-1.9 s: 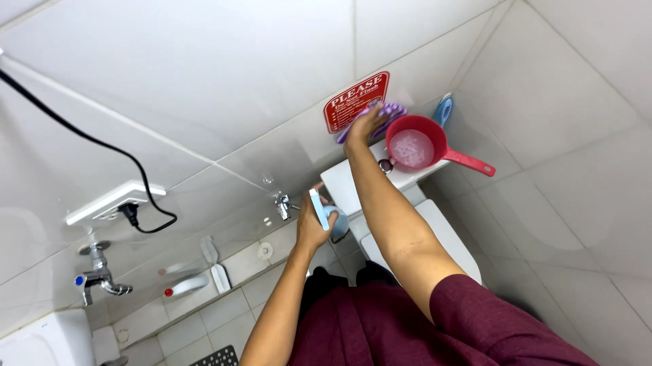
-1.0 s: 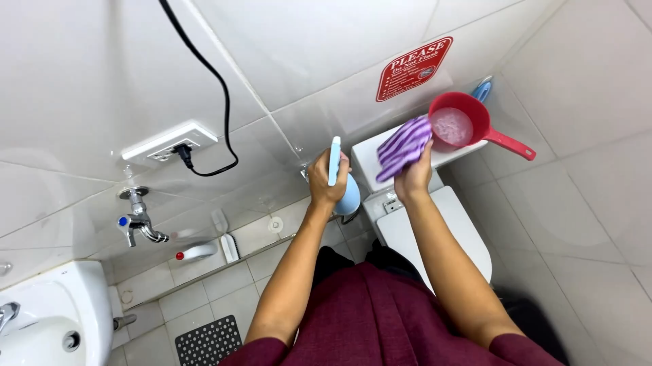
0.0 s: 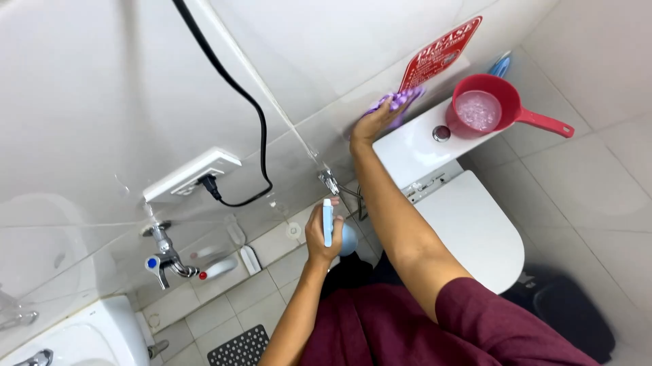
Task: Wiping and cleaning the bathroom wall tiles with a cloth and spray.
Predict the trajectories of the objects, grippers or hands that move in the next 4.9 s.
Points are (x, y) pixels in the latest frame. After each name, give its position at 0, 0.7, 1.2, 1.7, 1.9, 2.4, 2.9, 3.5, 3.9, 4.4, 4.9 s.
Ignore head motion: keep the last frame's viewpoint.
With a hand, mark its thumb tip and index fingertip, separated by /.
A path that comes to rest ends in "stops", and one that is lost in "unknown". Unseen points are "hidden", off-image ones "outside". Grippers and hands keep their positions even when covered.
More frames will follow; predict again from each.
light blue spray bottle: (338, 233) (330, 240) (333, 242) (332, 231) (334, 225) (334, 222) (328, 232) (320, 234) (322, 245) (299, 276) (250, 279)
purple striped cloth: (397, 103) (332, 99) (373, 104) (395, 102) (406, 65) (348, 136) (377, 80) (382, 106) (452, 183) (425, 308) (377, 305)
left hand: (337, 218)/(336, 203) (332, 230)/(325, 212) (333, 227)/(332, 209) (334, 217)/(330, 198) (335, 214)/(334, 196) (333, 210)/(331, 192) (327, 222)/(323, 202) (319, 223)/(315, 204) (320, 230)/(320, 210) (290, 251)/(291, 241) (238, 257)/(234, 244)
right hand: (386, 95)/(414, 81) (301, 117)/(337, 95) (355, 99)/(384, 89) (400, 85)/(410, 82) (374, 75)/(408, 55) (352, 122)/(376, 121) (354, 85)/(391, 70) (404, 92)/(405, 88) (496, 178)/(466, 156) (475, 301)/(433, 281) (397, 298)/(377, 281)

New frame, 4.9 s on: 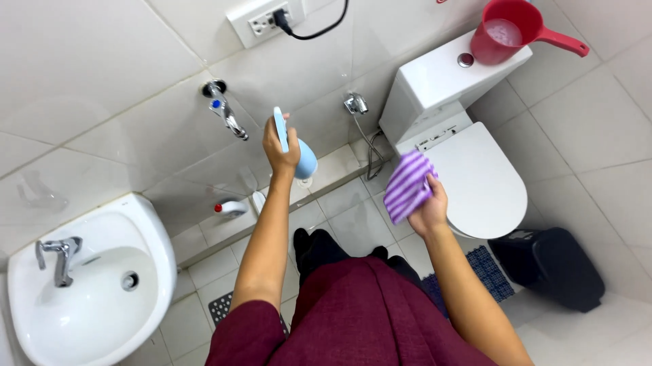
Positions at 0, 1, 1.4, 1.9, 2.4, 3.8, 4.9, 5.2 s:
light blue spray bottle: (296, 151) (267, 183) (271, 179) (271, 176) (272, 185) (271, 182) (253, 193) (246, 198)
purple striped cloth: (410, 186) (325, 34) (300, 58) (348, 74) (378, 45) (271, 45) (215, 38) (200, 52)
left hand: (288, 127)/(285, 116) (271, 172)/(276, 158) (273, 170)/(275, 154) (272, 169)/(269, 151) (273, 176)/(273, 160) (272, 170)/(271, 154) (257, 173)/(254, 158) (249, 178)/(247, 162)
right hand: (431, 175)/(411, 166) (316, 40)/(348, 23) (296, 58)/(330, 43) (348, 74)/(370, 70) (385, 40)/(395, 35) (271, 59)/(288, 32) (207, 25)/(249, 17) (187, 51)/(225, 32)

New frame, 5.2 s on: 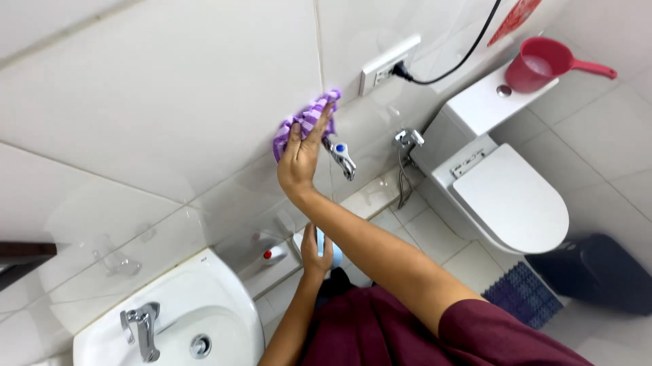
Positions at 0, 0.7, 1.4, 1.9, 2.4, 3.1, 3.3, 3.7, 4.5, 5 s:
light blue spray bottle: (328, 250) (338, 249) (320, 301) (280, 335) (297, 282) (282, 284) (280, 278) (278, 280) (282, 286) (281, 287)
purple striped cloth: (307, 123) (447, 272) (360, 291) (306, 348) (329, 288) (346, 159) (338, 167) (349, 156) (342, 132) (326, 150)
left hand: (327, 229)/(321, 215) (333, 229)/(332, 216) (307, 280)/(295, 263) (289, 324)/(296, 324) (297, 263)/(302, 248) (279, 265)/(277, 249) (275, 264)/(280, 260) (272, 268)/(270, 247) (274, 275)/(273, 253) (274, 277)/(274, 254)
right hand: (296, 124)/(328, 103) (467, 252)/(442, 250) (368, 273)/(350, 275) (307, 296)/(284, 305) (334, 268)/(318, 265) (338, 158)/(342, 146) (338, 162)/(337, 154) (347, 153)/(352, 145) (325, 139)/(351, 128) (306, 155)/(339, 144)

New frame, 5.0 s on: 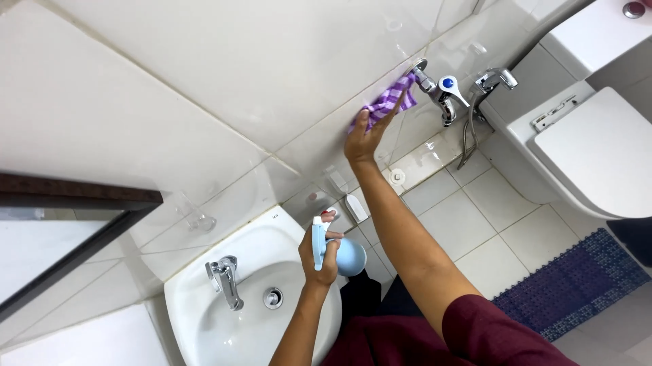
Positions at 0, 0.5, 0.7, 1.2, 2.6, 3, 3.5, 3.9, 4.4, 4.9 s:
light blue spray bottle: (340, 253) (339, 258) (339, 260) (322, 274) (319, 268) (296, 272) (288, 266) (293, 258) (306, 259) (302, 264)
purple striped cloth: (387, 103) (378, 107) (399, 78) (362, 135) (330, 128) (336, 155) (325, 110) (361, 105) (349, 128) (341, 125)
left hand: (333, 242)/(331, 218) (330, 247)/(329, 223) (333, 251)/(330, 226) (313, 271)/(305, 248) (310, 258)/(298, 240) (285, 272)/(274, 252) (278, 269)/(266, 246) (285, 257)/(279, 237) (301, 253)/(294, 232) (295, 254)/(284, 231)
right hand: (365, 110)/(401, 95) (358, 108)/(394, 98) (373, 90)/(410, 71) (364, 125)/(368, 119) (314, 152)/(337, 127) (319, 159)/(346, 152) (295, 123)/(327, 100) (349, 104)/(356, 98) (345, 119)/(338, 112) (350, 115)/(344, 100)

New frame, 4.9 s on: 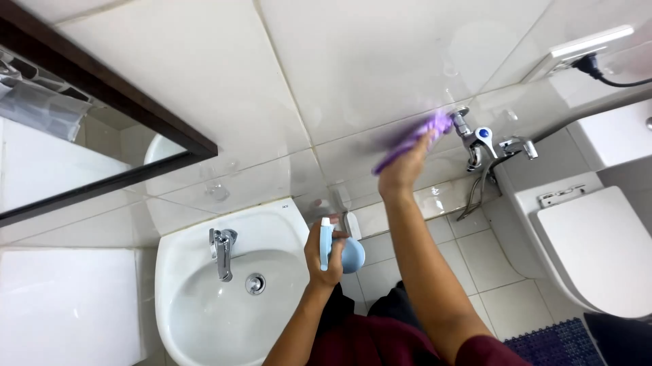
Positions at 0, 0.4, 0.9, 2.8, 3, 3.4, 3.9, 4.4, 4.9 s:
light blue spray bottle: (342, 252) (345, 269) (343, 282) outside outside outside outside outside outside
purple striped cloth: (416, 139) (465, 55) (428, 191) (281, 215) (264, 224) (223, 248) (209, 255) (246, 241) (285, 240)
left hand: (338, 241)/(335, 217) (339, 260)/(332, 233) (336, 266)/(332, 245) outside/(144, 362) outside/(153, 361) outside/(152, 364) outside/(153, 365) outside outside
right hand: (432, 133)/(425, 118) (419, 49)/(471, 15) (456, 191)/(432, 177) (299, 203)/(316, 189) unknown

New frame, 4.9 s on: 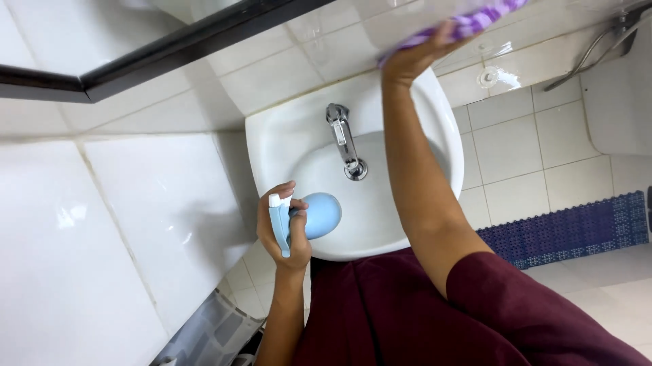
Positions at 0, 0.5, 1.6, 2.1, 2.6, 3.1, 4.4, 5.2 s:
light blue spray bottle: (308, 218) (313, 217) (322, 225) (336, 212) (345, 212) (350, 202) (280, 263) outside
purple striped cloth: (458, 26) (444, 39) (507, 12) (435, 38) (463, 3) outside (427, 182) (277, 299)
left hand: (296, 212)/(290, 191) (300, 211)/(296, 189) (309, 214)/(307, 191) (321, 205)/(321, 179) (330, 198)/(335, 174) (338, 192)/(343, 165) (263, 249)/(250, 224) outside
right hand: (430, 26)/(480, 17) (459, 31)/(473, 26) (496, 13)/(525, 5) (465, 22)/(468, 27) (470, 3)/(476, 19) outside (468, 172)/(432, 154) (285, 298)/(272, 279)

